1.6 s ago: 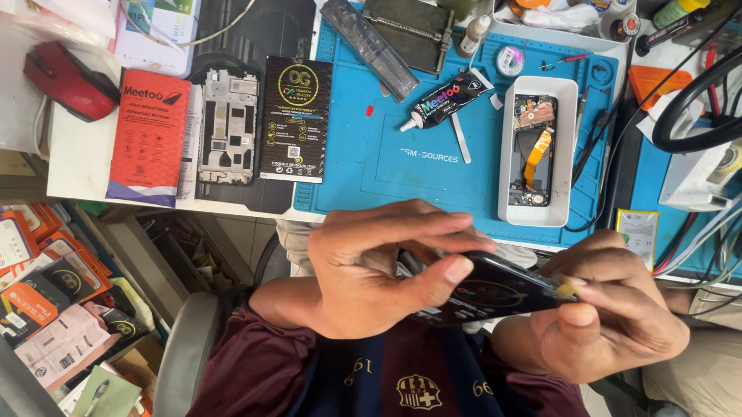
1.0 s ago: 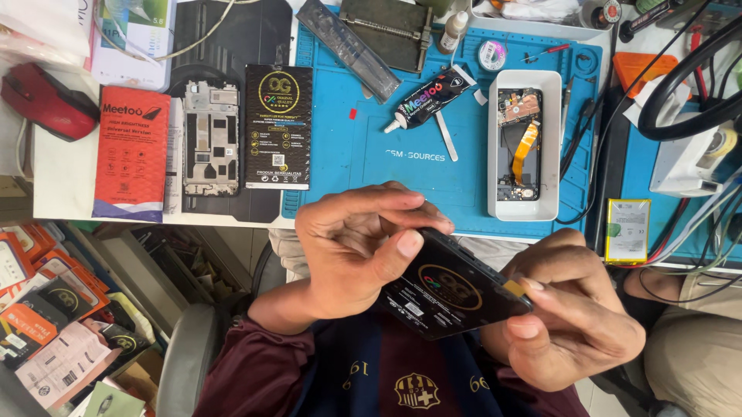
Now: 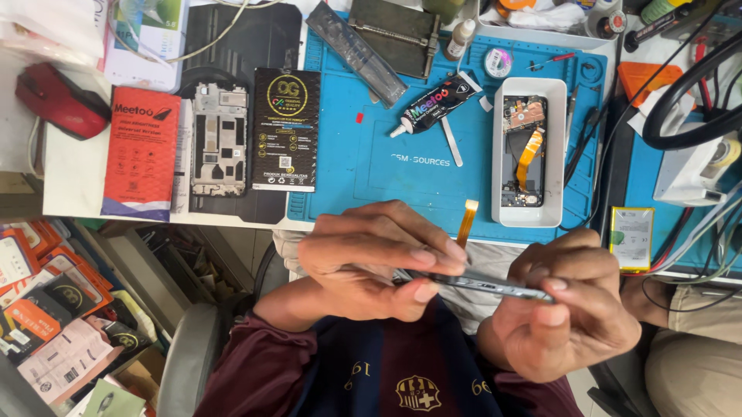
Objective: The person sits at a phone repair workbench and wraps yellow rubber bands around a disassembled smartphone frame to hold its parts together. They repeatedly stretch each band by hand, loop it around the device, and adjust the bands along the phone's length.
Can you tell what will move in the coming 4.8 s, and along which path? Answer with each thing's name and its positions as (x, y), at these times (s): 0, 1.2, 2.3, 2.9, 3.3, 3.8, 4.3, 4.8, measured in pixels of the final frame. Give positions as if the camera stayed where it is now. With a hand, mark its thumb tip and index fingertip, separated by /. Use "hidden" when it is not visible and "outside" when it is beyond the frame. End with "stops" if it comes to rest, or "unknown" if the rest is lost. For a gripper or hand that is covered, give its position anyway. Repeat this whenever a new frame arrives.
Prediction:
black phone screen assembly with printed protective film: (475, 286) (507, 245) (485, 158) (518, 143) (511, 159) (503, 175) (494, 174) (506, 182)
left hand: (437, 283)/(430, 255) (474, 246)/(476, 208) (440, 129)/(443, 110) (448, 195)/(454, 121) (472, 256)/(477, 196) (465, 285)/(472, 258) (463, 285)/(462, 262) (451, 295)/(450, 289)
right hand: (552, 306)/(550, 275) (630, 183)/(578, 201) (552, 113)/(558, 85) (603, 108)/(611, 78) (571, 105)/(558, 82) (559, 119)/(544, 92) (558, 115)/(548, 105) (590, 142)/(582, 132)

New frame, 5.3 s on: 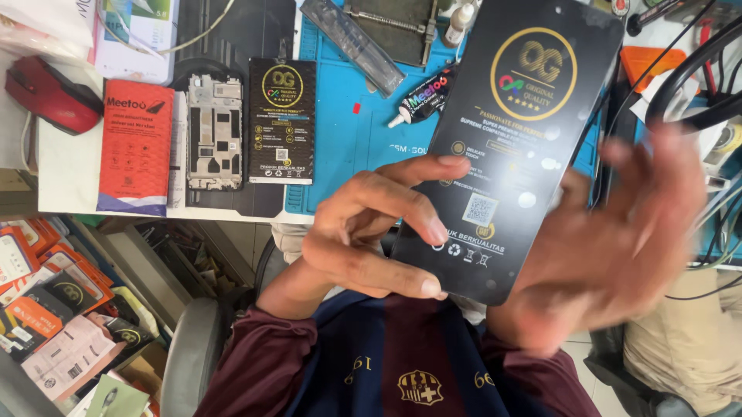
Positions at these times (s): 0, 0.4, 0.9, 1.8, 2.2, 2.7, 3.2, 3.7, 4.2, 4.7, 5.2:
black phone screen assembly with printed protective film: (510, 151) (515, 146) (516, 145) (516, 145) (517, 142) (502, 140) (491, 153) (487, 152) (494, 157) (496, 156) (498, 150)
left hand: (412, 302)/(426, 291) (411, 312)/(435, 294) (442, 289)/(442, 298) (443, 303)/(453, 302) (436, 305)/(464, 290) (466, 300)/(453, 273) (458, 296)/(443, 270) (454, 300)/(441, 276) (459, 300)/(454, 288) (457, 313)/(449, 301) (440, 312)/(433, 308)
right hand: (542, 313)/(678, 178) (446, 296)/(492, 300) (478, 294)/(507, 313) (470, 295)/(496, 301) (471, 286)/(503, 311) (462, 284)/(493, 296) (476, 279)/(540, 278) (476, 263)/(516, 261) (460, 289)/(509, 283) (474, 290)/(510, 295) (446, 292)/(484, 310)

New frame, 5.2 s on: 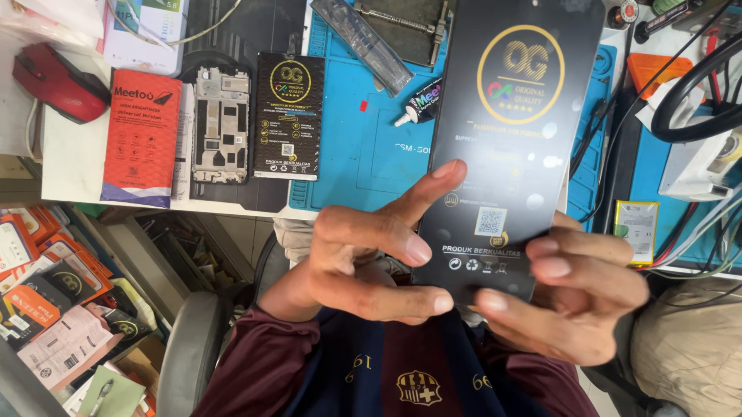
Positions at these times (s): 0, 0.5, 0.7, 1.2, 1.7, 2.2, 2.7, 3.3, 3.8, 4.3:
black phone screen assembly with printed protective film: (507, 148) (475, 122) (400, 123) (396, 121) (423, 143) (460, 174) (467, 177) (464, 160) (480, 171) (481, 198)
left hand: (444, 309)/(437, 305) (419, 227)/(423, 187) (370, 211)/(377, 188) (382, 196)/(378, 167) (361, 125)/(429, 122) (394, 169)/(471, 176) (408, 167)/(471, 188) (417, 133)/(484, 152) (436, 145)/(490, 164) (426, 172)/(494, 192)
right hand: (449, 290)/(489, 307) (414, 249)/(419, 254) (392, 226)/(379, 225) (406, 150)/(439, 99) (426, 159)/(455, 115) (446, 175)/(591, 97) (451, 178)/(695, 146) (439, 179)/(630, 149) (454, 180)/(646, 143) (460, 212)/(719, 219)

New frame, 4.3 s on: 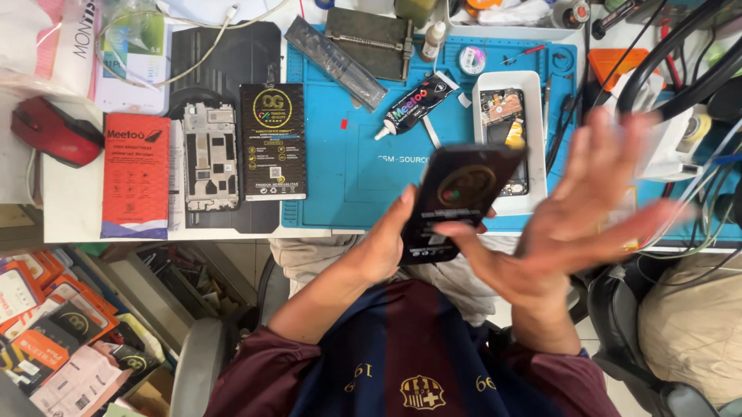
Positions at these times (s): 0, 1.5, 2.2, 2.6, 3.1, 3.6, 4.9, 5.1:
black phone screen assembly with printed protective film: (457, 204) (488, 263) (458, 272) (465, 280) (464, 270) (467, 274) (468, 302) (477, 298)
left hand: (405, 184)/(473, 196) (420, 261)/(486, 244) (395, 258)/(487, 262) (402, 271)/(482, 250) (394, 259)/(487, 270) (395, 258)/(484, 274) (398, 286)/(488, 282) (402, 288)/(488, 272)
right hand: (439, 218)/(653, 203) (471, 269)/(482, 243) (541, 262)/(524, 231) (547, 270)/(526, 249) (532, 257)/(541, 210) (496, 264)/(526, 279) (485, 319)/(519, 337) (497, 313)/(528, 325)

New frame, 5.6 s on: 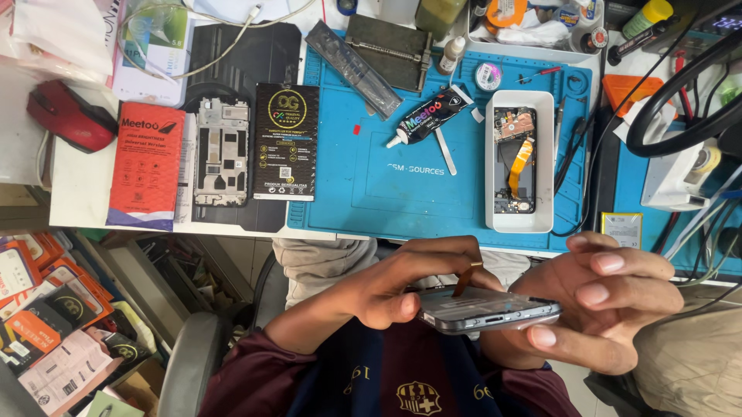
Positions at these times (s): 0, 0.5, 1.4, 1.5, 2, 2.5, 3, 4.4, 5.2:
black phone screen assembly with printed protective film: (487, 310) (502, 286) (505, 240) (505, 242) (481, 264) (465, 207) (468, 212) (449, 191) (440, 183)
left hand: (415, 302)/(489, 288) (428, 297)/(494, 267) (437, 263)/(478, 266) (441, 273)/(484, 267) (449, 277)/(499, 260) (392, 166)/(498, 200) (392, 173)/(501, 199) (379, 213)/(495, 173) (366, 190)/(491, 159)
right hand: (521, 339)/(538, 329) (566, 277)/(560, 291) (541, 208)/(558, 222) (536, 205)/(556, 219) (531, 194)/(544, 186) (533, 333)/(542, 272) (507, 322)/(536, 304) (448, 339)/(486, 342) (429, 331)/(450, 319)

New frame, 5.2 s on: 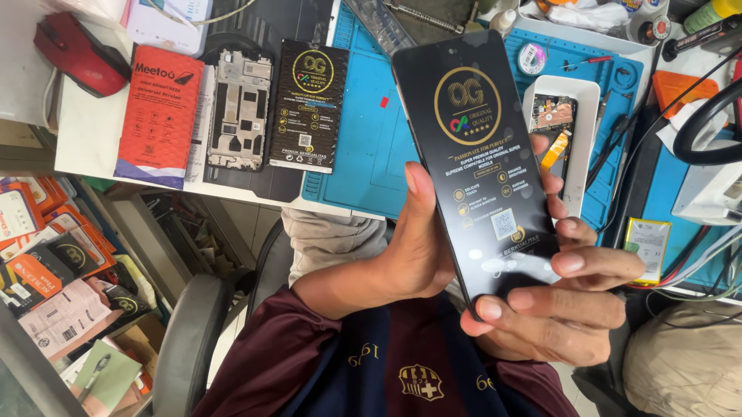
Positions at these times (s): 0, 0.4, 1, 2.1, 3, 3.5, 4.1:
black phone screen assembly with printed protective film: (480, 171) (474, 163) (479, 165) (475, 155) (462, 136) (487, 149) (490, 165)
left hand: (402, 170)/(532, 150) (390, 138)/(521, 159) (396, 127)/(524, 161) (392, 118)/(523, 155) (451, 249)/(465, 207) (456, 261)/(462, 205) (431, 147)/(504, 155)
right hand: (451, 325)/(473, 315) (462, 284)/(496, 264) (461, 285)/(510, 268) (463, 278)/(484, 279) (445, 252)/(475, 245) (514, 159)/(543, 138) (522, 176)/(547, 158)

